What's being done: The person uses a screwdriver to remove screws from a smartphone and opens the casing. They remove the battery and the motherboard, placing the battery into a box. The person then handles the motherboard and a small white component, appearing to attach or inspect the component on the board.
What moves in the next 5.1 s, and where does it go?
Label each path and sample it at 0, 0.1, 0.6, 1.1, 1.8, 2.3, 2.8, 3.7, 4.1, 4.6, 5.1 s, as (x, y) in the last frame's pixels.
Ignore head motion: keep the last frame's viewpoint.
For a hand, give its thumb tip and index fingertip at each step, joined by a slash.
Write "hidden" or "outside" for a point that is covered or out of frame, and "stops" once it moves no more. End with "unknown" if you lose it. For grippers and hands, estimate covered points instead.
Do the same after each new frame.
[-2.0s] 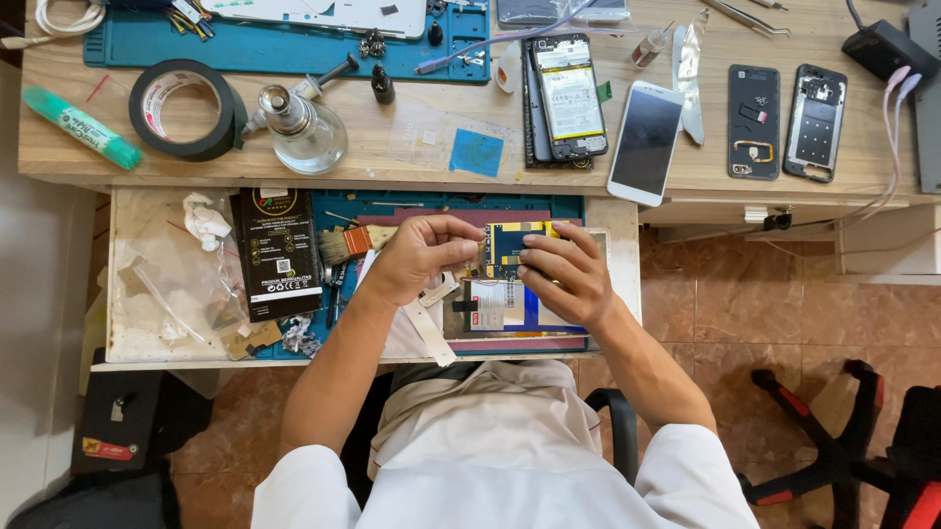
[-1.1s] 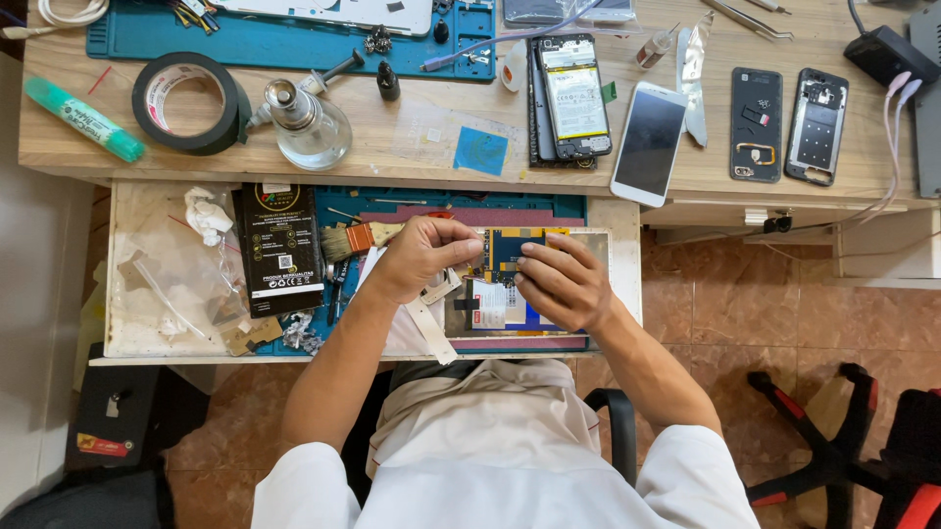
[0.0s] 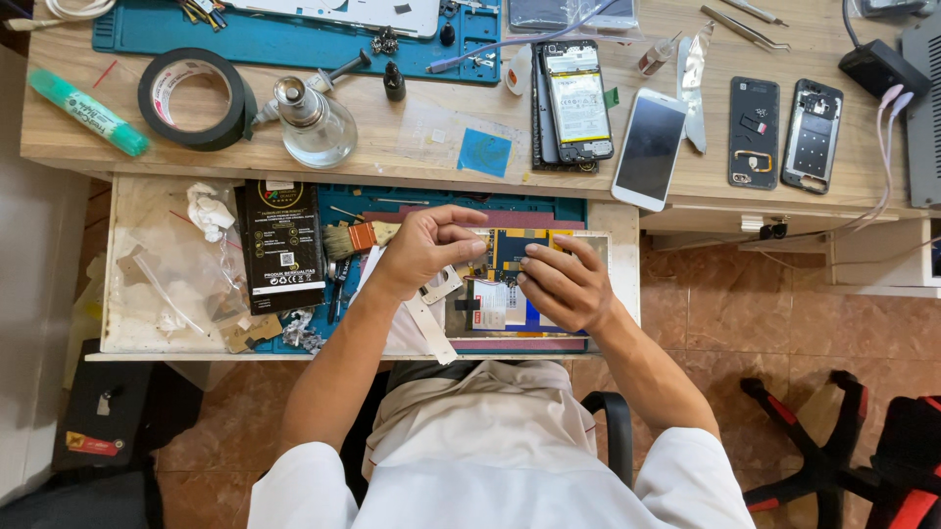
right hand: (521, 276)/(517, 282) (521, 276)/(517, 283) (517, 280)/(513, 287) (507, 274)/(508, 283) (503, 284)/(507, 286) (505, 286)/(509, 292) (502, 283)/(508, 289) (517, 269)/(513, 274) stops

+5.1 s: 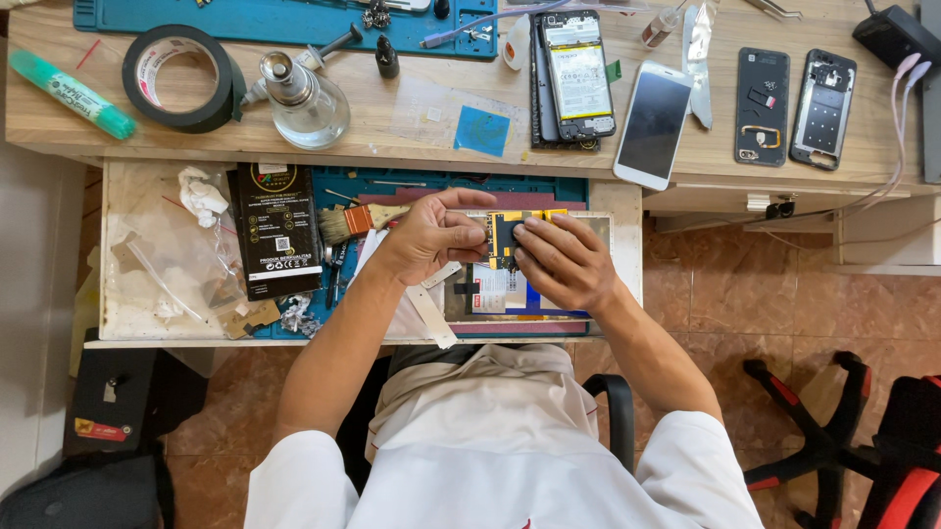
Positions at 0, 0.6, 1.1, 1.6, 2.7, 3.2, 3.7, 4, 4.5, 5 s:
blue and gold phone motherboard: (528, 237) (527, 237) (524, 237) (523, 238) (564, 201) (566, 200) (562, 202) (558, 205) stops
left hand: (483, 237)/(491, 200) (484, 239)/(490, 198) (483, 239)/(487, 198) (480, 238)/(486, 198) (484, 235)/(486, 199) (488, 249)/(495, 216) (484, 247)/(496, 218) (487, 250)/(498, 219) (491, 242)/(497, 234) (492, 242)/(497, 234)
right hand: (518, 252)/(513, 257) (516, 250)/(510, 257) (512, 248)/(506, 257) (512, 250)/(506, 259) (558, 220)/(553, 218) (563, 217)/(559, 214) (557, 217)/(555, 215) (552, 220)/(551, 219) stops

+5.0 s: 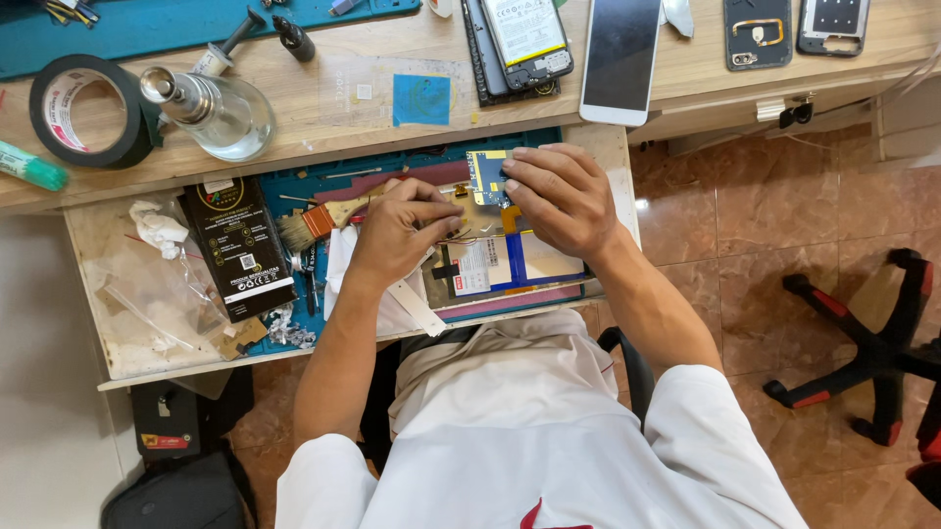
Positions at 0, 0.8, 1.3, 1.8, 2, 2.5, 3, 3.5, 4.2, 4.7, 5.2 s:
blue and gold phone motherboard: (507, 176) (504, 179) (484, 200) (483, 200) (483, 200) (483, 201) (483, 200) (483, 199) (481, 198) (500, 186) (513, 187)
clear plastic film with blue square: (403, 97) (403, 97) (403, 97) (403, 97) (403, 97) (403, 97) (403, 97) (403, 97) (403, 97) (401, 101) (392, 146)
left hand: (459, 221)/(462, 210) (445, 204)/(451, 183) (438, 200)/(447, 185) (438, 201)/(445, 189) (439, 202)/(445, 189) (440, 204)/(445, 191) (440, 203)/(444, 190) (439, 203)/(444, 189) (439, 201)/(444, 187) (388, 144)/(384, 105) (369, 146)/(377, 145)
right hand: (504, 193)/(500, 192) (499, 208)/(487, 205) (470, 225)/(465, 231) (468, 228)/(463, 229) (469, 227)/(464, 230) (466, 226)/(461, 232) (466, 227)/(460, 231) (465, 225)/(461, 231) (463, 225)/(458, 227) (495, 206)/(484, 207) (512, 214)/(502, 209)

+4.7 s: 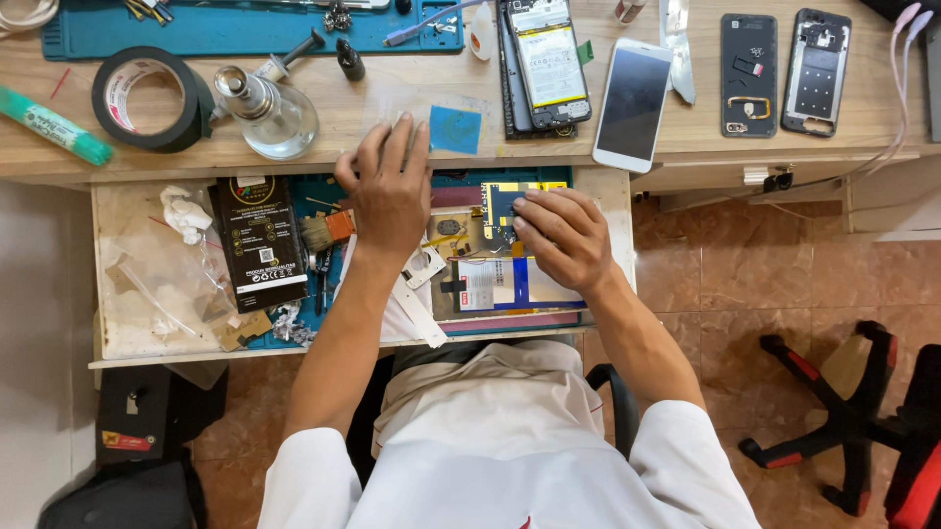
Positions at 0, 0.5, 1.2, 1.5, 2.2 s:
blue and gold phone motherboard: (523, 209) (537, 210) (508, 205) (497, 206) (443, 141)
clear plastic film with blue square: (438, 126) (430, 162) (203, 265) (195, 272) (211, 274)
left hand: (420, 162)/(425, 127) (409, 160)/(416, 159) (199, 301)/(198, 273) (206, 306)/(175, 275) (408, 278)/(404, 258)
right hand: (517, 226)/(507, 226) (534, 233)/(524, 229) (508, 221)/(502, 217) (502, 226)/(498, 218) (442, 146)/(432, 140)

